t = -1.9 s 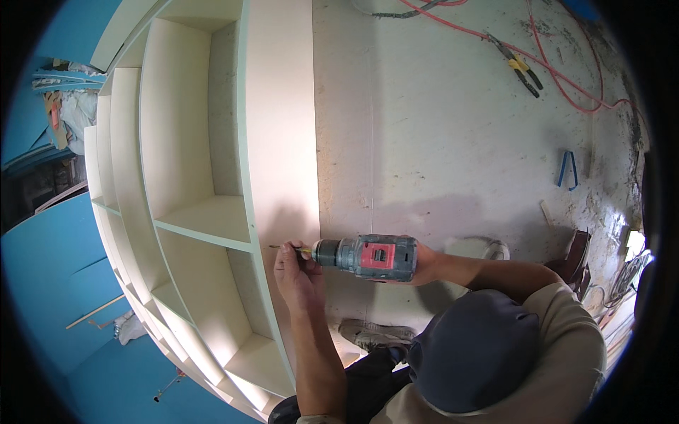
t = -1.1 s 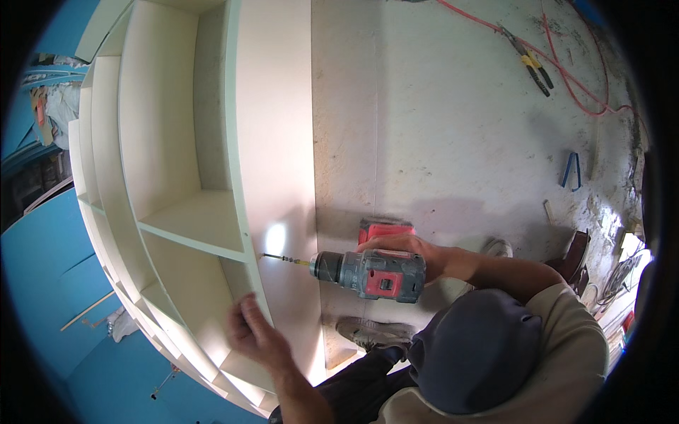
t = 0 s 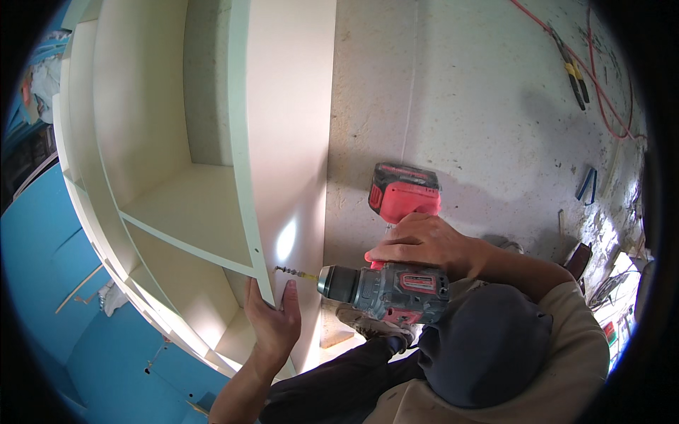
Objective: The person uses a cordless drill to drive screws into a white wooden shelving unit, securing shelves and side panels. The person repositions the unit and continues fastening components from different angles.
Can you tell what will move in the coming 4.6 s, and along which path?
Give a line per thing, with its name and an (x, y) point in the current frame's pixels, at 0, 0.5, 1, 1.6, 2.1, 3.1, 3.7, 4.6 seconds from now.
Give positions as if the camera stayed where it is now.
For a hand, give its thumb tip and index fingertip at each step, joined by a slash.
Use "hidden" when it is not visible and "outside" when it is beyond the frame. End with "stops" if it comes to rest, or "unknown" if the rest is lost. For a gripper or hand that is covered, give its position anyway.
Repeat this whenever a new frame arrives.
red and gray cordless drill: (401, 290) (399, 287) (390, 286) (426, 277) (451, 251) (411, 207) (413, 203) (422, 205)
small metal screw: hidden hidden hidden hidden (350, 243) (328, 192) (331, 185) hidden
left hand: (287, 284)/(271, 268) (287, 283)/(271, 268) (289, 283)/(271, 266) (276, 325)/(258, 309) (340, 252)/(337, 242) (332, 187)/(342, 184) (337, 183)/(349, 181) (368, 186)/(380, 187)
right hand: (396, 274)/(371, 255) (393, 271)/(368, 253) (394, 257)/(364, 250) (429, 293)/(409, 255) (445, 289)/(430, 267) (403, 240)/(387, 229) (408, 236)/(391, 226) (425, 243)/(407, 216)

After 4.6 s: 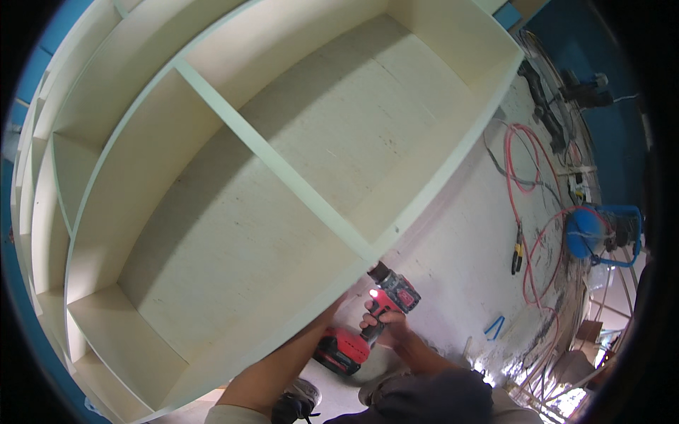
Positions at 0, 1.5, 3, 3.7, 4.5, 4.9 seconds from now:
red and gray cordless drill: (394, 290) (393, 289) (355, 349) (348, 357) (349, 348) (373, 275)
small metal screw: hidden (348, 250) hidden hidden hidden (329, 237)
left hand: (355, 257)/(363, 263) (277, 348)/(275, 312) (286, 366)/(288, 322) (284, 365)/(288, 320) (279, 357)/(287, 316) (257, 334)/(252, 317)
right hand: (383, 320)/(374, 295) (376, 319)/(366, 294) (375, 313)/(368, 299) (382, 313)/(365, 298) (376, 309)/(363, 290) (352, 303)/(340, 286)

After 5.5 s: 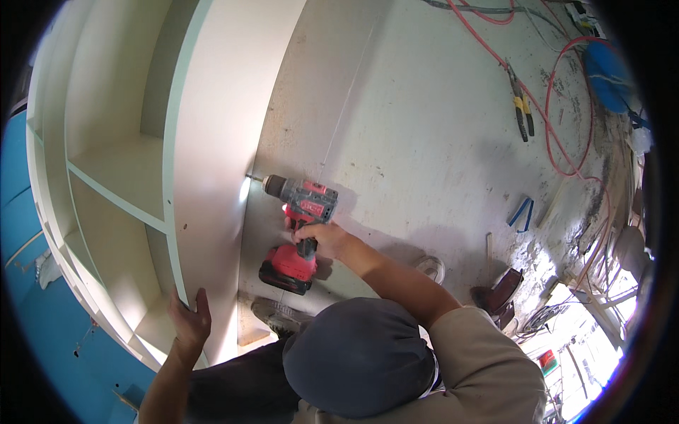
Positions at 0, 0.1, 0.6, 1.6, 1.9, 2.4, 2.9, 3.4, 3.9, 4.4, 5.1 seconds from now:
red and gray cordless drill: (309, 200) (305, 197) (295, 193) (404, 173) (415, 179) (433, 178) stops
left hand: (199, 294)/(186, 281) (196, 292)/(181, 280) (186, 285)/(172, 276) (206, 287)/(193, 287) (220, 293)/(206, 290) (242, 323)/(228, 303) outside outside/(421, 418) outside outside outside
right hand: (296, 233)/(284, 213) (295, 234)/(282, 214) (286, 231)/(279, 219) (418, 197)/(427, 164) (425, 196)/(434, 168) (301, 334)/(293, 289) (435, 410)/(442, 386) (78, 370)/(78, 363) outside outside outside

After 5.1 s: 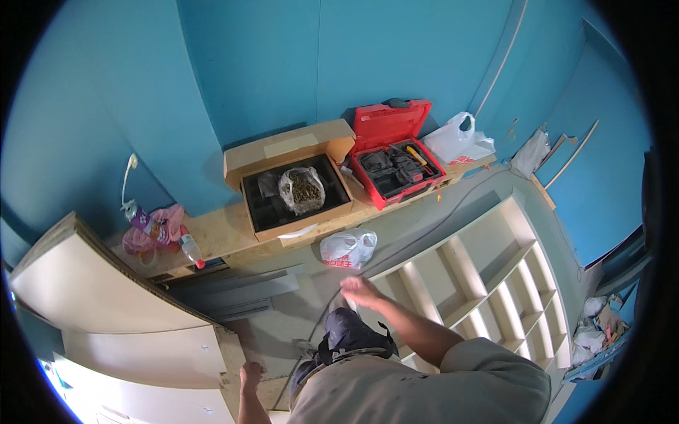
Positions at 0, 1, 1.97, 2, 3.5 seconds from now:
left hand: (257, 366)/(259, 367) (281, 347)/(282, 351) (294, 345)/(296, 350) (294, 345)/(296, 350) (298, 350)/(302, 356)
right hand: (340, 291)/(339, 286) (300, 208)/(291, 186) (294, 201)/(286, 190) stops

